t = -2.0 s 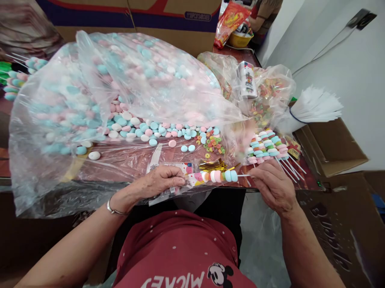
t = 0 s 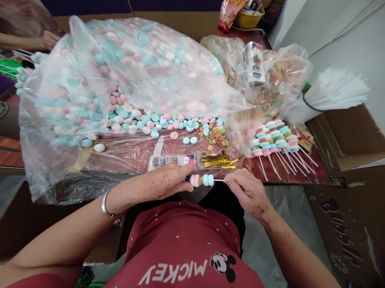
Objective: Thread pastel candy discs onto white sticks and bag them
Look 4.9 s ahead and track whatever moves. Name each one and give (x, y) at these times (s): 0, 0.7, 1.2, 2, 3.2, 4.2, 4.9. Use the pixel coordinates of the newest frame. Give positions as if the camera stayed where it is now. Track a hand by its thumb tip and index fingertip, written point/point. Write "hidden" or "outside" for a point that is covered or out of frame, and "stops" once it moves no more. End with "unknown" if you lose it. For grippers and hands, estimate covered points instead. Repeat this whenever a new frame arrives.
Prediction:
pastel candy skewer with green ring: (196, 181) (196, 165) (192, 168) (187, 166) (187, 163) (189, 162) (184, 163)
clear printed candy wrapper: (179, 186) (171, 141) (173, 137) (168, 139) (176, 148) (177, 147) (170, 149)
left hand: (192, 186)/(198, 179) (173, 159)/(170, 153) (195, 138)/(188, 137) (180, 123)/(177, 127) (186, 131)/(180, 140) (189, 137)/(188, 145) (178, 127)/(173, 141)
right hand: (227, 180)/(224, 188) (218, 184)/(212, 189) (206, 189)/(201, 194) (205, 188)/(203, 197) (205, 185)/(199, 190) (206, 185)/(199, 190) (203, 182)/(202, 190)

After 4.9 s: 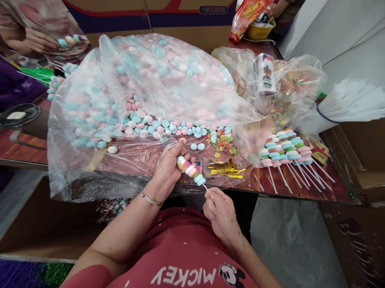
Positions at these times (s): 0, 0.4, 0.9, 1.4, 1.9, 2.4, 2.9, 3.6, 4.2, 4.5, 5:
pastel candy skewer with green ring: (191, 170) (190, 172) (192, 170) (191, 167) (183, 165) (185, 160) (177, 159) (176, 210) (168, 242) (156, 246) (168, 231)
clear printed candy wrapper: (178, 155) (178, 156) (179, 156) (187, 161) (180, 161) (183, 159) (177, 159) (176, 210) (168, 242) (156, 246) (170, 230)
left hand: (187, 135)/(181, 148) (190, 142)/(183, 151) (188, 144)/(184, 152) (210, 167)/(202, 166) (186, 140)/(182, 145) (202, 154)/(195, 162) (200, 158)/(195, 162) (154, 198)/(186, 188) (199, 237)/(188, 248) (188, 235)/(178, 239) (187, 223)/(189, 230)
right hand: (209, 191)/(207, 199) (207, 199)/(201, 198) (209, 190)/(209, 198) (208, 194)/(202, 196) (206, 194)/(201, 190) (204, 189)/(199, 191) (208, 187)/(201, 180) (204, 220)/(200, 223) (196, 225)/(196, 219) (188, 236)/(181, 225) (200, 219)/(204, 222)

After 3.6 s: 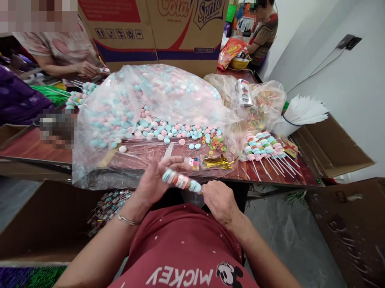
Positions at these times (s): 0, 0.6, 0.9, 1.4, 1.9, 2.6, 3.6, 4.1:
pastel candy skewer with green ring: (182, 182) (175, 211) (165, 214) (174, 204) (181, 196) (193, 199) (176, 195) (170, 178)
clear printed candy wrapper: (182, 182) (175, 211) (165, 214) (175, 204) (184, 194) (193, 199) (176, 195) (170, 178)
left hand: (170, 162)/(189, 166) (199, 200)/(191, 214) (191, 203)/(182, 211) (190, 197)/(190, 204) (187, 190)/(185, 197) (206, 183)/(201, 184) (193, 201)/(196, 200) (196, 171)/(202, 173)
right hand: (203, 191)/(200, 198) (197, 197)/(196, 196) (190, 205)/(185, 201) (199, 194)/(203, 200) (232, 160)/(228, 159) (206, 181)/(203, 188) (195, 197)/(197, 199) (205, 169)/(203, 175)

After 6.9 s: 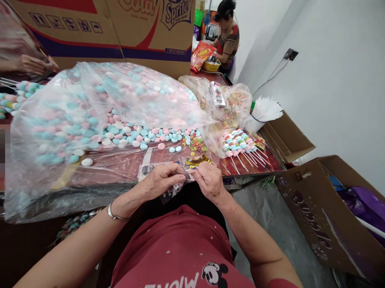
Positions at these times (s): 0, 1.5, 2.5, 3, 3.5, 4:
clear printed candy wrapper: (176, 186) (161, 184) (163, 187) (164, 190) (163, 189) (160, 195)
pink and blue candy skewer with orange rings: hidden (202, 166) (203, 174) (200, 177) (199, 176) (195, 187)
left hand: (185, 176)/(183, 181) (169, 181)/(168, 184) (167, 184)/(163, 185) (169, 188)/(164, 189) (168, 187)/(164, 187) (169, 190)/(165, 192)
right hand: (191, 171)/(195, 181) (232, 170)/(224, 168) (234, 176)/(227, 173) (229, 178)/(224, 177) (229, 180)/(223, 179) (224, 183)/(219, 186)

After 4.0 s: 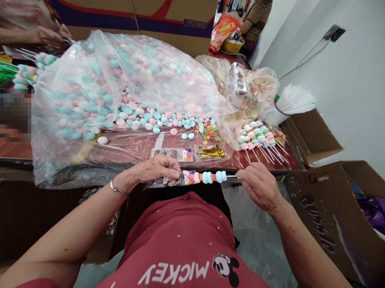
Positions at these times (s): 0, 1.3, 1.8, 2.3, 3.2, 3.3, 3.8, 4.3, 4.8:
clear printed candy wrapper: (172, 181) (173, 181) (177, 128) (175, 104) (168, 115) (164, 115) (163, 118) (169, 122) (162, 121)
pink and blue candy skewer with orange rings: (208, 178) (197, 175) (206, 157) (191, 139) (182, 136) (181, 136) (174, 132) (182, 140) (179, 139)
left hand: (181, 177)/(177, 178) (184, 184)/(183, 184) (204, 152)/(215, 149) (184, 102)/(181, 106) (179, 105)/(176, 112) (176, 106)/(173, 115) (171, 106)/(171, 115) (169, 105)/(171, 115) (173, 108)/(169, 117)
right hand: (240, 177)/(234, 180) (228, 176)/(223, 182) (219, 169)/(215, 175) (209, 156)/(204, 159) (197, 156)/(193, 161) (198, 156)/(193, 157) (188, 151)/(184, 149) (197, 156)/(193, 161) (194, 161)/(188, 155)

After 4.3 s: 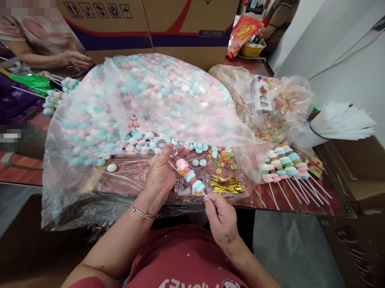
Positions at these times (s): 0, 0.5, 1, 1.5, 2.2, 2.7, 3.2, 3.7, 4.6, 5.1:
clear printed candy wrapper: (176, 159) (168, 159) (172, 162) (178, 165) (179, 171) (180, 177) (182, 176) (180, 176) (171, 169) (178, 164)
pink and blue candy skewer with orange rings: (190, 176) (186, 181) (185, 183) (190, 183) (188, 180) (184, 180) (184, 178) (181, 178) (171, 168) (178, 163)
left hand: (176, 142)/(178, 148) (181, 144)/(176, 152) (184, 151)/(180, 158) (194, 159)/(187, 164) (186, 156)/(183, 165) (185, 157)/(182, 165) (183, 158)/(184, 163) (173, 151)/(175, 162) (187, 165)/(183, 170) (196, 174)/(192, 181)
right hand: (207, 200)/(203, 204) (203, 207)/(196, 201) (199, 205)/(194, 213) (207, 207)/(200, 208) (206, 199)/(203, 205) (204, 199)/(198, 199) (202, 198)/(197, 207) (202, 201)/(197, 205) (195, 200)/(191, 197) (208, 193)/(201, 190)

